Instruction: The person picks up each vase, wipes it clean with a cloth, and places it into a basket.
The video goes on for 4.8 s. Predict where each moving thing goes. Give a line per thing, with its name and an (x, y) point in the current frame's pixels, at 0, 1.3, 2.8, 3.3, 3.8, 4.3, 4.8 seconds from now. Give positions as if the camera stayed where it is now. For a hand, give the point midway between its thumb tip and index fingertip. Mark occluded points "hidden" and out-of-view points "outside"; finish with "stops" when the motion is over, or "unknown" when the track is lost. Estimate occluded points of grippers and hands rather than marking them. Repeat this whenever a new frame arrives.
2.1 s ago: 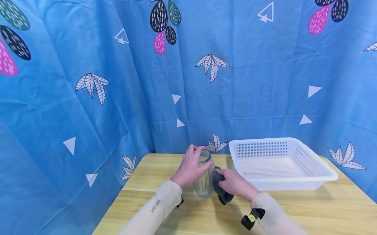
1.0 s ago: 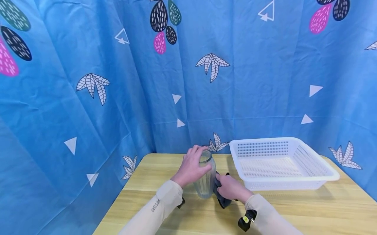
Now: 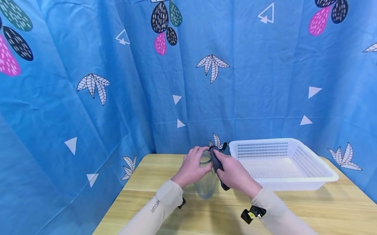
dark gray cloth: (218, 164) (221, 183) (221, 190) (220, 169) (221, 177) (222, 194) (221, 173)
right hand: (214, 159) (216, 173) (216, 179) (216, 163) (215, 169) (216, 184) (216, 166)

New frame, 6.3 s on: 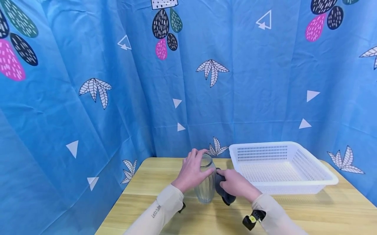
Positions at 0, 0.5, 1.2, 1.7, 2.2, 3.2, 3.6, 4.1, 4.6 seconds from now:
dark gray cloth: (221, 187) (219, 170) (220, 195) (220, 172) (217, 172) (219, 174) (218, 169) (220, 196) (220, 182)
right hand: (217, 177) (215, 164) (216, 186) (217, 165) (214, 167) (216, 167) (215, 164) (216, 185) (216, 174)

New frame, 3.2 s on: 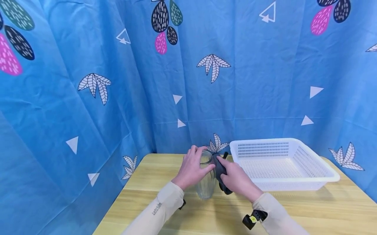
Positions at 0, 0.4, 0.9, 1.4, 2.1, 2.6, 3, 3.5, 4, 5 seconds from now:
dark gray cloth: (220, 172) (219, 166) (221, 193) (221, 179) (220, 175) (221, 193) (221, 179) (219, 169) (221, 193) (219, 169)
right hand: (217, 165) (216, 162) (217, 183) (217, 172) (215, 167) (218, 183) (216, 171) (215, 164) (217, 184) (215, 163)

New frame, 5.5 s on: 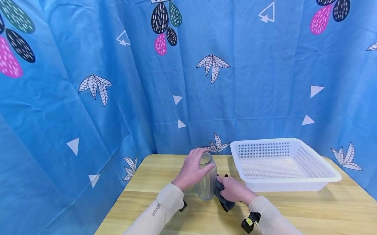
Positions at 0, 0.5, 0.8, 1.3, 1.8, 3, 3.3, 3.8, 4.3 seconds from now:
dark gray cloth: (221, 195) (222, 186) (221, 172) (220, 176) (222, 195) (219, 170) (221, 183) (222, 190) (221, 168)
right hand: (218, 185) (218, 179) (217, 166) (216, 169) (218, 186) (215, 165) (217, 175) (217, 181) (218, 164)

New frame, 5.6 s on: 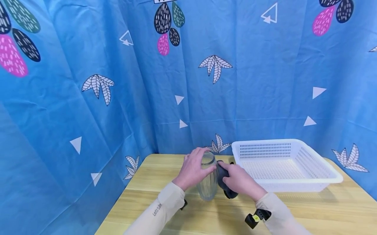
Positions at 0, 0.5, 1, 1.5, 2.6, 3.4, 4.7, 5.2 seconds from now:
dark gray cloth: (223, 178) (221, 169) (223, 196) (223, 187) (222, 197) (222, 176) (222, 187) (220, 171)
right hand: (218, 170) (218, 163) (219, 184) (219, 178) (218, 187) (219, 169) (218, 179) (216, 166)

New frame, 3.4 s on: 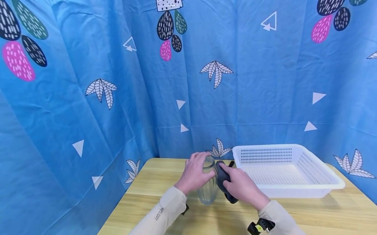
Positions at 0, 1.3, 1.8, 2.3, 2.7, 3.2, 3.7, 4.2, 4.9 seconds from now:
dark gray cloth: (223, 180) (223, 191) (221, 175) (222, 185) (222, 192) (222, 176) (222, 198) (223, 189) (222, 184)
right hand: (220, 173) (218, 183) (217, 170) unknown

